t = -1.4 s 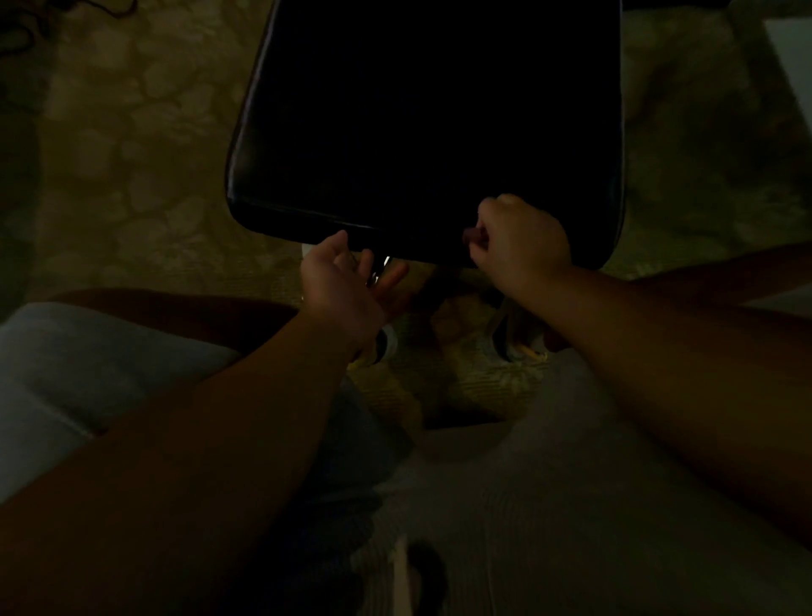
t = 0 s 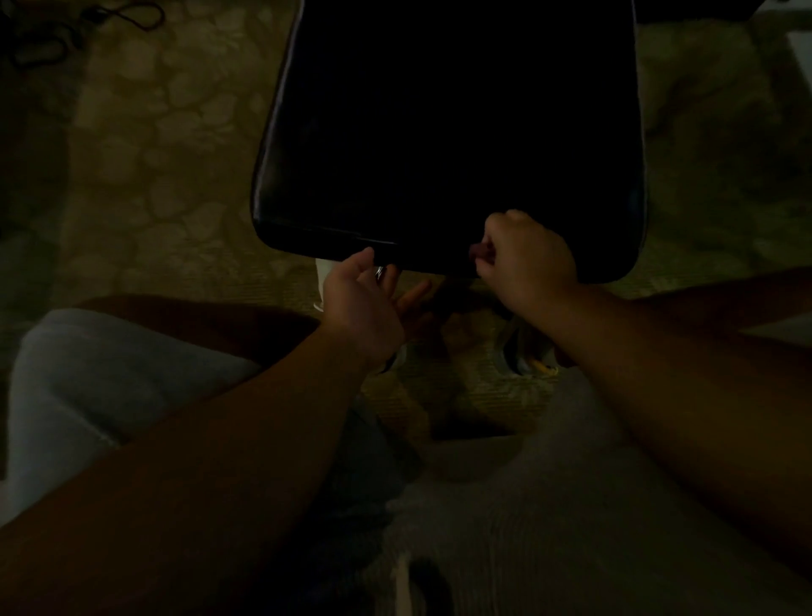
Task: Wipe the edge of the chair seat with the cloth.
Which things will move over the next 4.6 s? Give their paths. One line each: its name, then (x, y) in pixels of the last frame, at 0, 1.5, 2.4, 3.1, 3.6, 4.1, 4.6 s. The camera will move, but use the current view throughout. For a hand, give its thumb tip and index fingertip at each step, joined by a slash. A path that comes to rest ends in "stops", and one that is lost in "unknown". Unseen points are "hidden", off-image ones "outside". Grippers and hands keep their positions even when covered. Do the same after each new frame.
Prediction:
black leather swivel chair: (459, 102) (462, 109) (453, 83) (435, 72) (433, 58) (421, 49) (422, 40)
small maroon cloth: (481, 251) (455, 253) (420, 241) (394, 218) (372, 213) (372, 229) (387, 192)
left hand: (372, 258)/(390, 245) (374, 257)/(393, 247) (337, 241)/(355, 228) (330, 236)/(335, 226) (321, 230)/(340, 217) (319, 227)/(335, 210) (332, 209)/(349, 201)
right hand: (477, 251)/(488, 240) (452, 248)/(461, 238) (413, 239)/(424, 223) (389, 217)/(401, 202) (368, 210)/(376, 194) (364, 225)/(368, 206) (382, 192)/(390, 177)

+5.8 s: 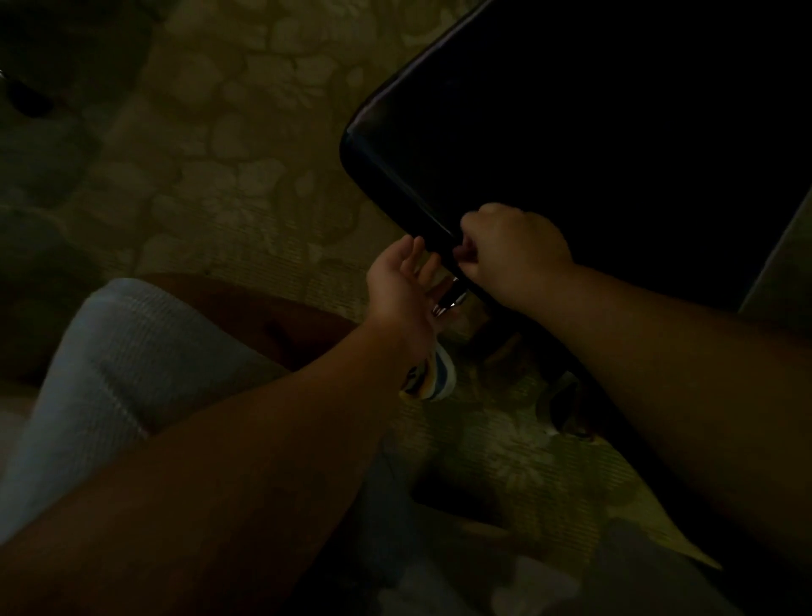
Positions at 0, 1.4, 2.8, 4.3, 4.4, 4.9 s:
black leather swivel chair: (609, 114) (607, 123) (606, 128) (611, 149) (614, 148) (619, 150)
small maroon cloth: (464, 253) (476, 254) (487, 266) (516, 289) (522, 273) (516, 285)
left hand: (409, 241)/(425, 239) (424, 241)/(459, 242) (358, 229)/(403, 231) (315, 244)/(373, 240) (315, 243)/(374, 239) (327, 250)/(380, 251)
right hand: (461, 245)/(473, 231) (472, 251)/(486, 236) (483, 263)/(492, 246) (511, 290)/(522, 276) (518, 275)/(533, 261) (510, 284)/(524, 280)

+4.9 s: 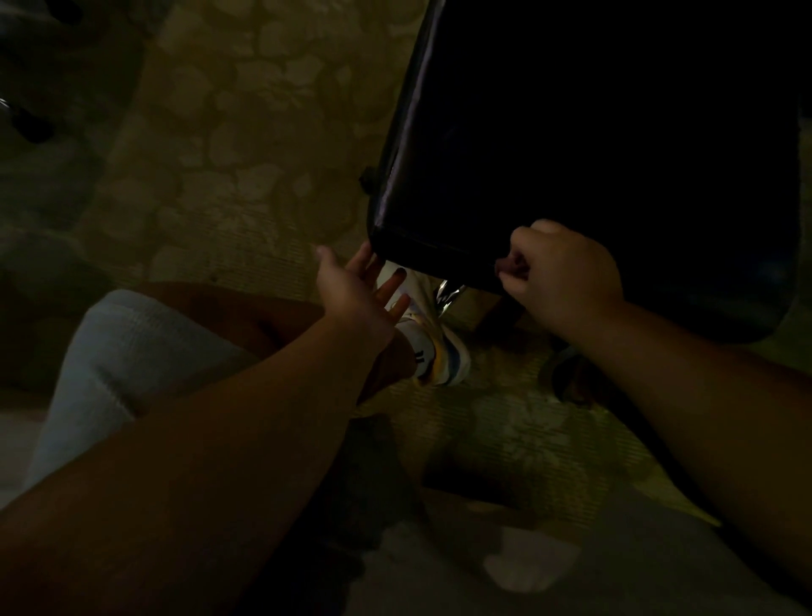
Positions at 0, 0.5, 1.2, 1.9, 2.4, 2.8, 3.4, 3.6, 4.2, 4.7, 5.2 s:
black leather swivel chair: (603, 121) (606, 116) (609, 112) (607, 114) (606, 114) (610, 103) (611, 99) (613, 99) (607, 90) (607, 100) (612, 117)
small maroon cloth: (509, 265) (514, 269) (517, 256) (505, 244) (491, 252) (496, 221) (479, 235) (464, 270) (452, 275) (462, 256) (459, 262)
left hand: (320, 246)/(373, 243) (328, 236)/(373, 236) (338, 239)/(382, 246) (338, 238)/(382, 240) (344, 232)/(380, 236) (339, 238)/(385, 241) (327, 251)/(385, 247) (328, 253)/(384, 247) (334, 249)/(386, 244) (357, 266)/(407, 263) (365, 273)/(421, 274)
right hand: (503, 266)/(517, 260) (509, 269)/(523, 258) (513, 256)/(530, 246) (502, 240)/(519, 232) (487, 249)/(497, 234) (490, 217)/(509, 204) (476, 232)/(491, 217) (459, 267)/(469, 250) (445, 271)/(453, 254) (455, 256)/(470, 242) (453, 262)/(469, 250)

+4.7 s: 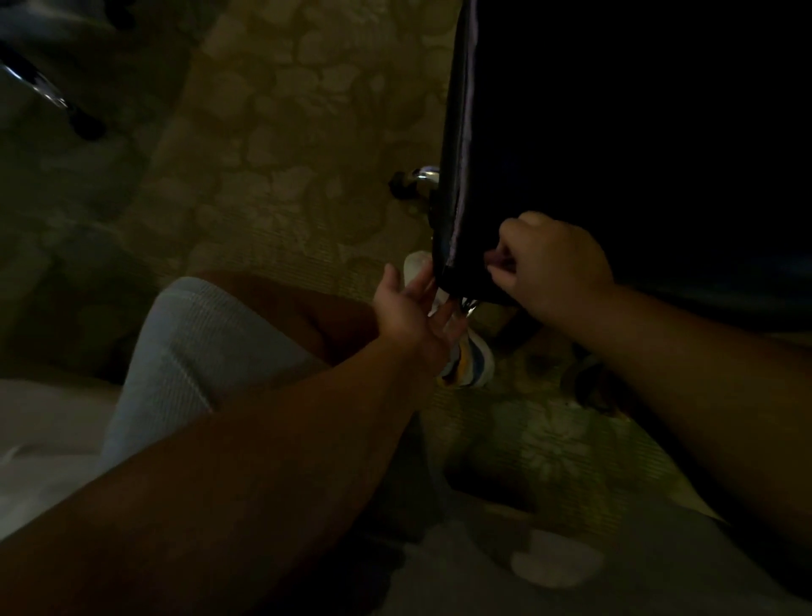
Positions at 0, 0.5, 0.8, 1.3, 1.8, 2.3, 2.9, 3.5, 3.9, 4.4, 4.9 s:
black leather swivel chair: (647, 114) (651, 131) (650, 131) (652, 127) (655, 143) (650, 174) (760, 222) (759, 184) (730, 155) (692, 170) (693, 170)
small maroon cloth: (496, 259) (493, 264) (485, 268) (496, 290) (550, 336) (623, 408) (785, 440) (779, 406) (762, 394) (678, 403) (683, 411)
left hand: (393, 265)/(440, 264) (401, 272)/(453, 275) (400, 272)/(453, 277) (399, 274)/(453, 278) (409, 276)/(452, 281) (490, 312)/(526, 345) (535, 293)/(576, 323) (628, 319)/(611, 289) (592, 292)/(681, 226) (600, 285)/(659, 237) (595, 279)/(657, 239)
right hand: (489, 259)/(504, 246) (487, 264)/(503, 254) (479, 270)/(493, 257) (490, 290)/(507, 283) (539, 332)/(552, 328) (590, 360)/(611, 369) (766, 367)/(784, 380) (792, 343)/(801, 347) (778, 335)/(770, 330) (695, 363)/(689, 354) (688, 369)/(687, 362)

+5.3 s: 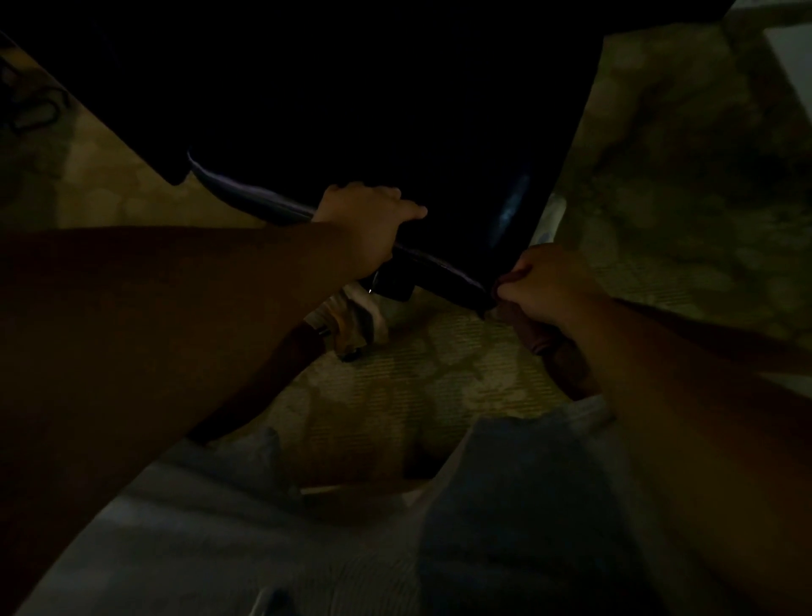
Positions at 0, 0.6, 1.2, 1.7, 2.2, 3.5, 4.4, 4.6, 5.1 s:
black leather swivel chair: (406, 127) (406, 129) (407, 123) (407, 120) (407, 121) (401, 127) (376, 210) (373, 208) (371, 183)
small maroon cloth: (525, 321) (524, 321) (521, 310) (518, 303) (514, 299) (505, 311) (469, 347) (488, 333) (539, 314)
left hand: (387, 246)/(421, 192) (385, 244)/(422, 194) (371, 248)/(424, 198) (369, 253)/(424, 199) (366, 243)/(423, 201) (362, 242)/(421, 208) (349, 350)/(399, 294) (366, 344)/(410, 285) (402, 320)/(448, 264)
right hand: (502, 283)/(510, 283) (498, 278)/(508, 281) (499, 270)/(508, 270) (496, 266)/(506, 268) (496, 265)/(506, 265) (480, 288)/(494, 288) (458, 360)/(468, 340) (471, 346)/(480, 314) (521, 318)/(533, 287)

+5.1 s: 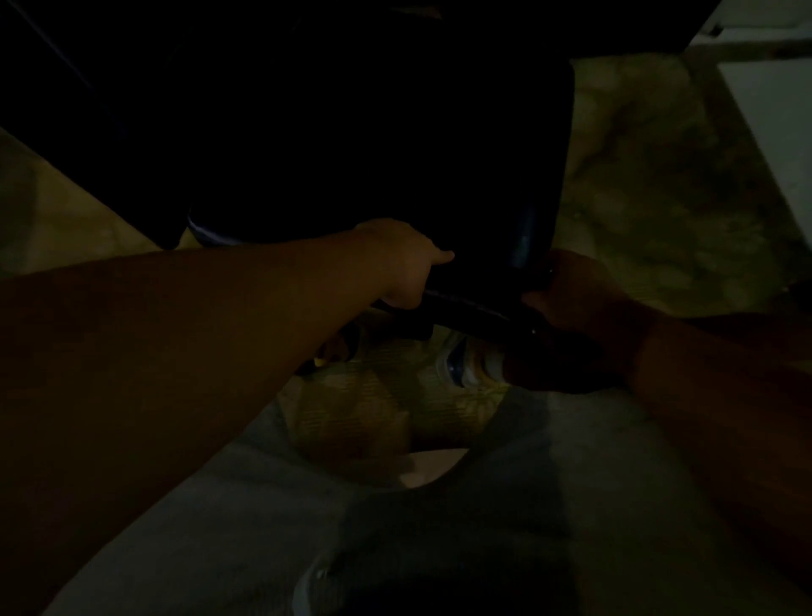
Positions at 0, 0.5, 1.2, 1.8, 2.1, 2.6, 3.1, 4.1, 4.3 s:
small maroon cloth: (538, 285) (541, 298) (530, 291) (526, 283) (524, 282) (523, 280) (518, 285) (510, 285) (513, 276)
left hand: (413, 288)/(456, 239) (426, 297)/(459, 236) (418, 298)/(454, 237) (353, 259)/(399, 201) (335, 266)/(383, 226) (327, 283)/(379, 231) (326, 303)/(376, 233) (341, 310)/(378, 232) (341, 311)/(379, 232)
right hand: (523, 286)/(532, 261) (530, 302)/(537, 294) (515, 301)/(523, 286) (512, 298)/(520, 282) (513, 293)/(520, 271) (511, 294)/(520, 267) (504, 301)/(511, 274) (495, 297)/(505, 276) (496, 294)/(506, 271)

